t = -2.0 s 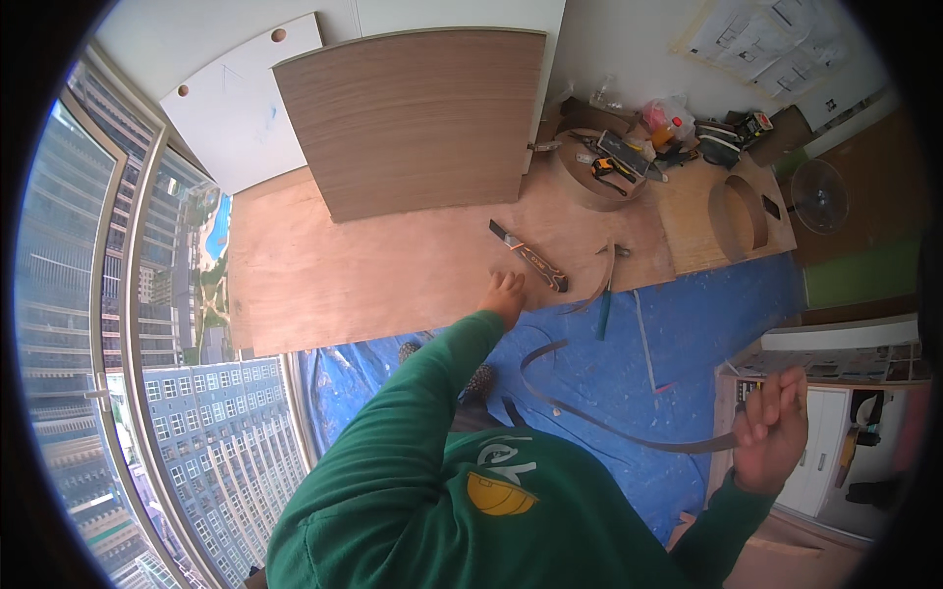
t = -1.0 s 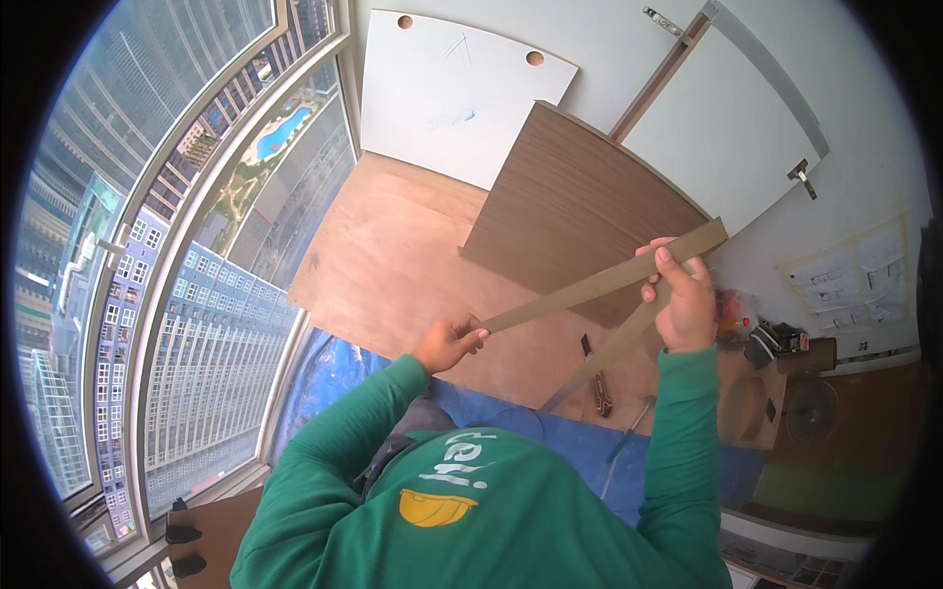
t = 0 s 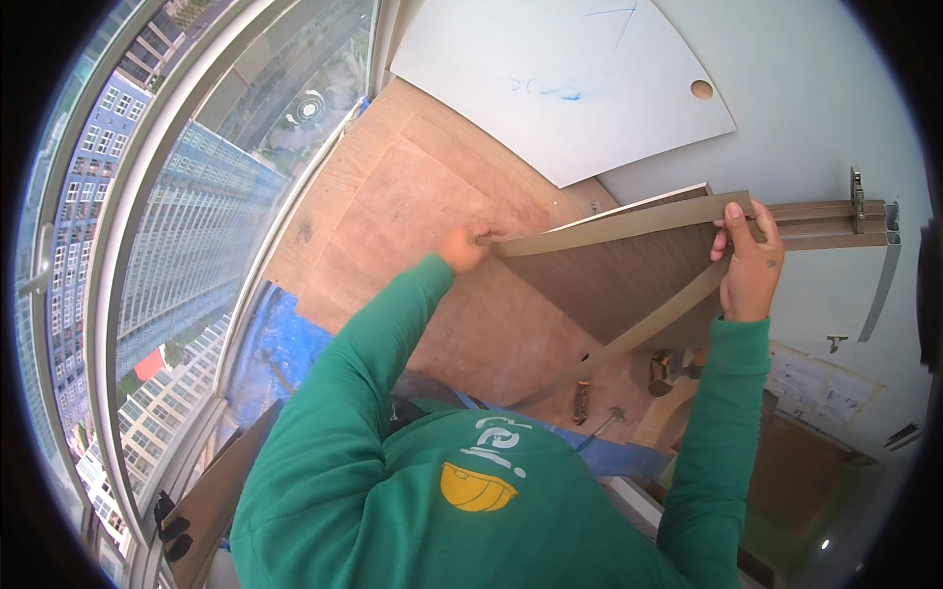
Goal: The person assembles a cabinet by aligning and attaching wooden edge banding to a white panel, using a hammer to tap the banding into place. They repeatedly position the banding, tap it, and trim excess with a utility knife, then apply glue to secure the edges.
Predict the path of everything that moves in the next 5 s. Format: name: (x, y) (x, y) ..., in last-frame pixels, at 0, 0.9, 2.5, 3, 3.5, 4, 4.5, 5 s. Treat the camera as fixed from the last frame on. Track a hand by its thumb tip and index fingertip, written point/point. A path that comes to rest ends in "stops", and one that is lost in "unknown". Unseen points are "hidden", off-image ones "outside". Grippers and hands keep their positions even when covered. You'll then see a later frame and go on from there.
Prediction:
long wood-grain edge banding strip: (626, 342) (667, 343) (684, 580) (688, 562) (716, 565) (710, 513) (713, 471) (736, 504)
short wood-grain edge banding strip: (619, 227) (637, 246) (909, 296) (877, 200) (901, 277) stops
left hand: (491, 247)/(500, 234) (496, 269)/(503, 255) (917, 266)/(912, 239) (879, 160)/(877, 134) (880, 355)/(876, 335) (740, 491)/(739, 488) (800, 399)/(791, 400) (689, 510)/(676, 507)
right hand: (731, 201)/(729, 195) (747, 215)/(739, 222) outside (731, 582)/(742, 577) outside/(782, 578) (753, 507)/(760, 494) (673, 495)/(655, 497) (758, 513)/(757, 496)

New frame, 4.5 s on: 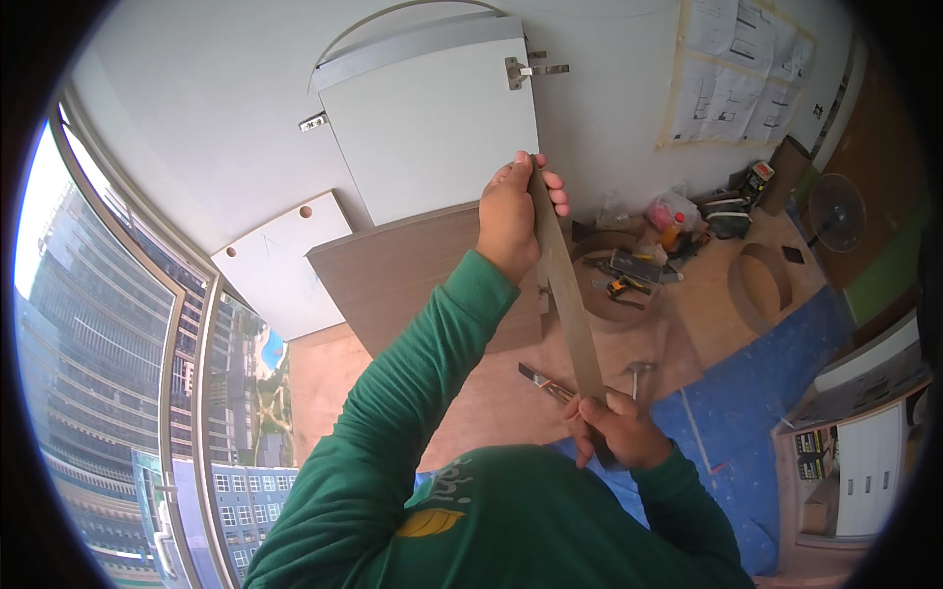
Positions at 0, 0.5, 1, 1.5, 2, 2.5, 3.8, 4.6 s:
long wood-grain edge banding strip: (575, 324) (691, 295) (713, 355) (562, 464) (597, 432) (471, 424) (397, 399) (429, 373)
black and orange utility knife: (550, 386) (550, 386) (550, 386) (550, 386) (550, 386) hidden (684, 363) (690, 337)
left hand: (522, 151)/(542, 161) (639, 387)/(640, 400) (523, 458)/(509, 470) (372, 506)/(356, 506) (306, 497)/(305, 510) (442, 463)/(446, 434) (405, 415)/(405, 393) (434, 390)/(432, 367)
right hand: (587, 397)/(571, 420) (718, 250)/(680, 245) (870, 189)/(838, 165) (877, 239)/(858, 221) (814, 298)/(797, 291) (523, 374)/(506, 367) (669, 390)/(681, 386) (608, 438)/(614, 438)

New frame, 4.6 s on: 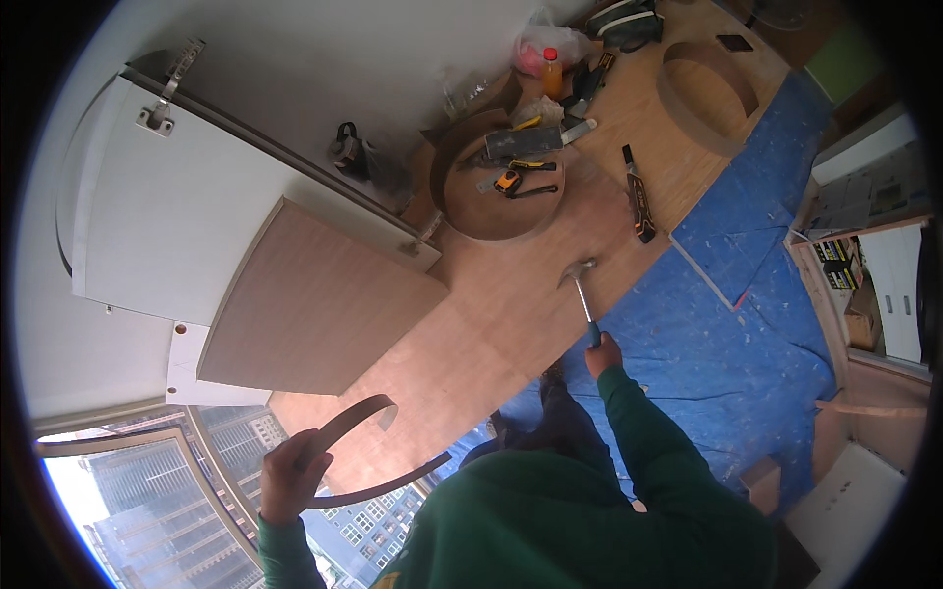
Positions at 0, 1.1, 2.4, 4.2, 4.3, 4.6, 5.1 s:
long wood-grain edge banding strip: (312, 446) (341, 407) (303, 475) (443, 412) (442, 412) (436, 413) (509, 356)
claw hammer with teal handle: (586, 306) (672, 157) hidden (672, 169) stops
bottle of amber glue with red cap: (551, 75) (551, 75) (575, 78) (582, 334) (576, 330) (552, 321) (554, 321)
left hand: (325, 459)/(313, 437) (351, 441)/(328, 406) (311, 499)/(281, 470) (429, 429)/(431, 413) (429, 430)/(431, 413) (430, 430)/(431, 414) (499, 386)/(506, 373)
right hand: (588, 347)/(595, 342) (680, 187)/(685, 180) (571, 69)/(587, 66) (592, 337)/(598, 315) (584, 333)/(589, 313) (556, 316)/(556, 301) (559, 316)/(558, 301)

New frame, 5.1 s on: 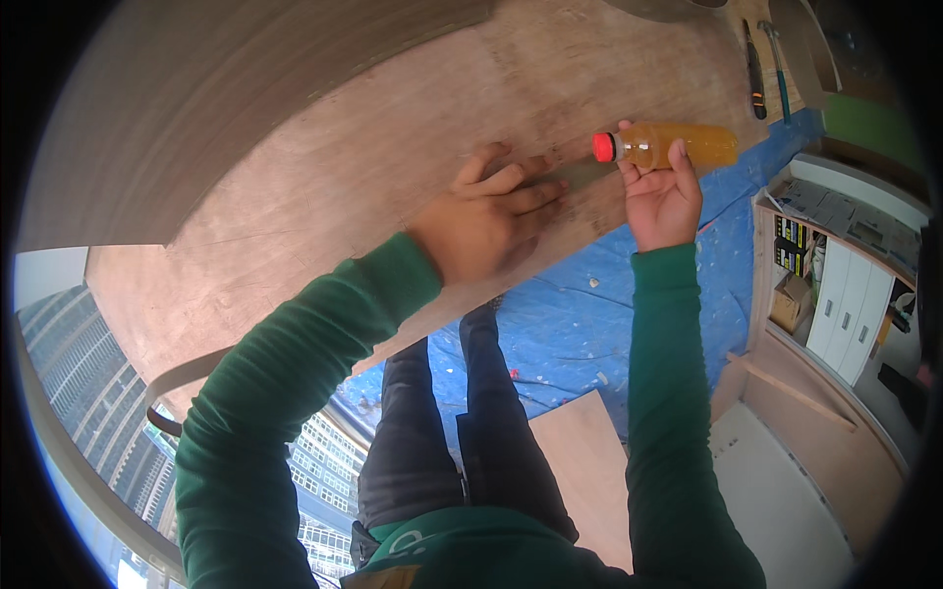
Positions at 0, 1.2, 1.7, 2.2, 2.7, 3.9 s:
bottle of amber glue with red cap: (670, 146) (737, 172) (733, 168) (731, 169) (732, 166) (705, 173)
right hand: (682, 142)/(667, 121) (752, 165)/(736, 148) (745, 161)/(731, 143) (742, 162)/(729, 144) (737, 159)/(728, 142) (654, 159)/(677, 140)

